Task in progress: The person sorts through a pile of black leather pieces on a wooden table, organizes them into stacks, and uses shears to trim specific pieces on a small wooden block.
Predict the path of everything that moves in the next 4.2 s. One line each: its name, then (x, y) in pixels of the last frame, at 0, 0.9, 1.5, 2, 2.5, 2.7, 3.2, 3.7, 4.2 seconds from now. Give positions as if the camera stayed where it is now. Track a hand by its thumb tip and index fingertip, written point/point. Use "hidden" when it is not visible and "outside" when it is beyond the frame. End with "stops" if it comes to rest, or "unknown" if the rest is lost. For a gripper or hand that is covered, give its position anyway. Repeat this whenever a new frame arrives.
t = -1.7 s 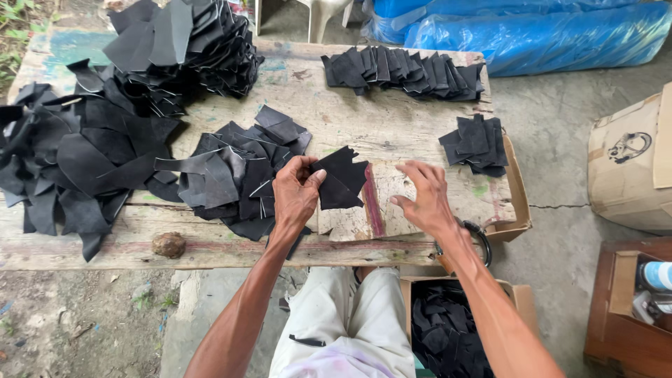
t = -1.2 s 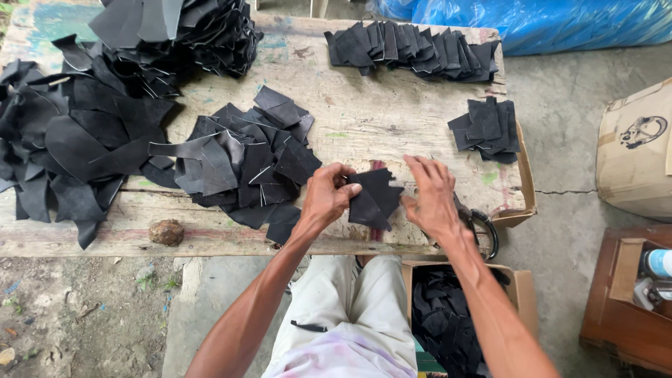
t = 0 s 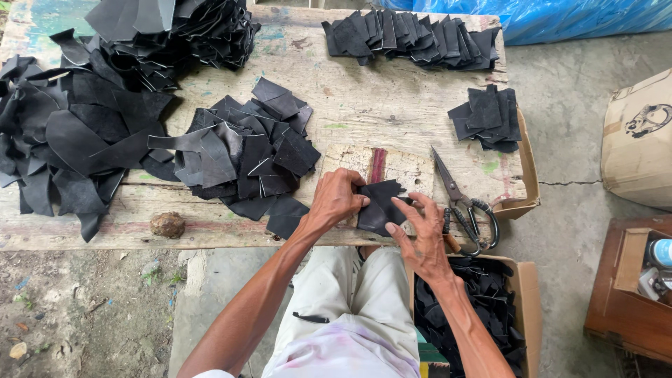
left hand: (366, 202)/(361, 186) (361, 201)/(360, 183) (363, 199)/(362, 178) (293, 246)/(300, 229) (121, 160)/(90, 141) (132, 168)/(108, 152) (129, 175)/(109, 158) (137, 171)/(126, 162) (148, 142)/(142, 143)
right hand: (385, 227)/(393, 200) (396, 219)/(392, 197) (392, 217)/(378, 191) (393, 223)/(376, 204) (399, 225)/(381, 206) (398, 228)/(381, 207) (396, 227)/(381, 207) (401, 226)/(384, 208) (406, 220)/(391, 207)

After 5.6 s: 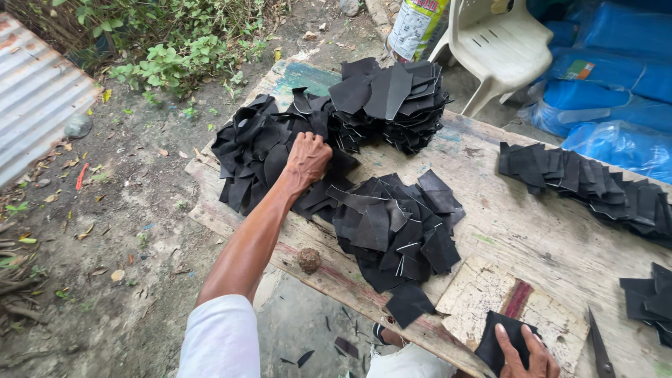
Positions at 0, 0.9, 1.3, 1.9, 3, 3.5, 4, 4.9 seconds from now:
pointed black leather scrap: hidden (297, 147) (273, 196) (277, 183) (301, 202) (317, 153) (296, 225) (298, 231)
left hand: (322, 159)/(318, 155) (279, 147)/(284, 138) (266, 189)/(264, 177) (262, 176)/(265, 163) (296, 199)/(304, 186) (314, 156)/(309, 147) (295, 213)/(298, 201) (326, 197)/(320, 174)

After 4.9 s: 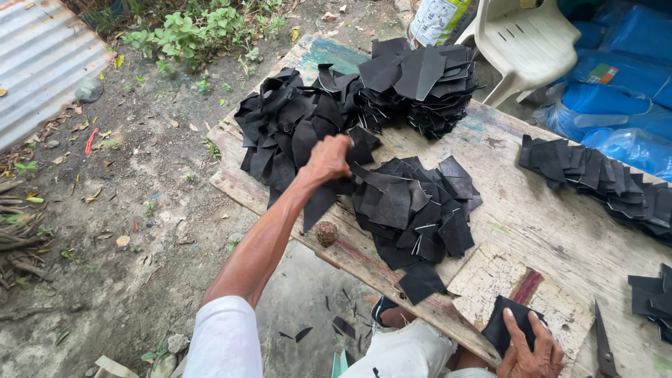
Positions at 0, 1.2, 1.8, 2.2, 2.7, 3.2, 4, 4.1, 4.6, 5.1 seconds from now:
long triangular black leather piece: (350, 163) (541, 270) (527, 286) (526, 288) (528, 289) (543, 269) (500, 273) (495, 278) (478, 300) (477, 303)
large metal shears: (607, 363) (607, 363) (607, 363) (607, 363) (607, 363) (609, 367) outside outside (476, 377) outside
left hand: (348, 169)/(343, 146) (520, 257)/(525, 248) (506, 268)/(507, 261) (506, 268)/(507, 262) (508, 269)/(508, 263) (521, 260)/(515, 253) (492, 284)/(500, 260) (491, 293)/(499, 266) (481, 317)/(486, 286) (480, 320)/(487, 289)
right hand: (518, 340)/(510, 316) (513, 339)/(510, 305) (513, 339)/(511, 304) (513, 338)/(514, 309) (514, 338)/(515, 309) outside outside outside outside outside

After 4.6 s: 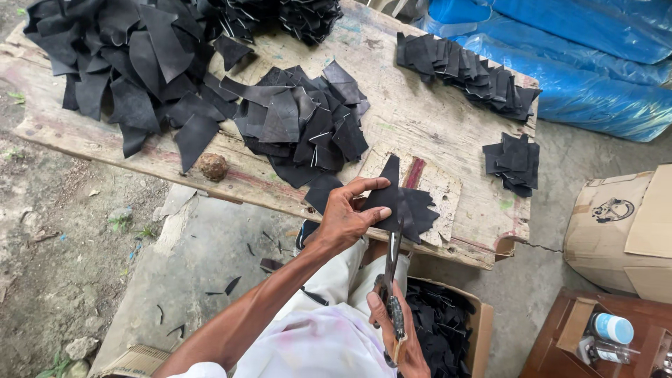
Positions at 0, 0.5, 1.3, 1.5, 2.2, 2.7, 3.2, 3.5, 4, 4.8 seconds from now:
long triangular black leather piece: (384, 196) (384, 199) (385, 201) (385, 201) (384, 201) (384, 202) (384, 204) (385, 205) (386, 210) (390, 214)
large metal shears: (391, 269) (393, 269) (394, 269) (394, 270) (393, 270) (394, 275) (393, 275) (392, 276) (402, 286) (393, 279)
left hand: (389, 213)/(389, 184) (388, 215)/(390, 187) (389, 216)/(390, 189) (388, 216)/(390, 189) (388, 217)/(388, 189) (388, 219)/(388, 191) (389, 220)/(389, 193) (389, 221)/(388, 194) (388, 221)/(389, 201) (394, 227)/(393, 201)
right hand: (372, 293)/(375, 299) (367, 294)/(381, 300) (369, 293)/(381, 304) (368, 292)/(381, 305) (368, 298)/(381, 303) (381, 299)/(386, 303) (380, 301)/(384, 307) (380, 302)/(384, 309) (382, 302)/(382, 312) (375, 300)/(376, 308)

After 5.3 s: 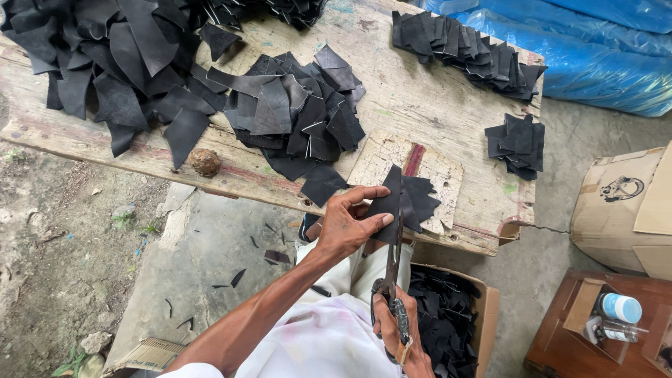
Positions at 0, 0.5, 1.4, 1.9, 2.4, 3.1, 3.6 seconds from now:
long triangular black leather piece: (386, 206) (389, 208) (396, 234) (396, 239) (395, 239) (394, 241) (378, 240)
large metal shears: (392, 269) (392, 268) (403, 269) (400, 278) (399, 280) (398, 281) (477, 257)
left hand: (390, 220)/(389, 193) (391, 222)/(390, 196) (396, 240)/(402, 208) (395, 242)/(402, 212) (394, 243)/(402, 213) (393, 243)/(402, 214) (383, 236)/(386, 218)
right hand: (377, 294)/(377, 306) (375, 294)/(374, 308) (377, 283)/(380, 291) (379, 285)/(383, 294) (381, 284)/(387, 295) (379, 286)/(386, 296) (458, 260)/(470, 277)

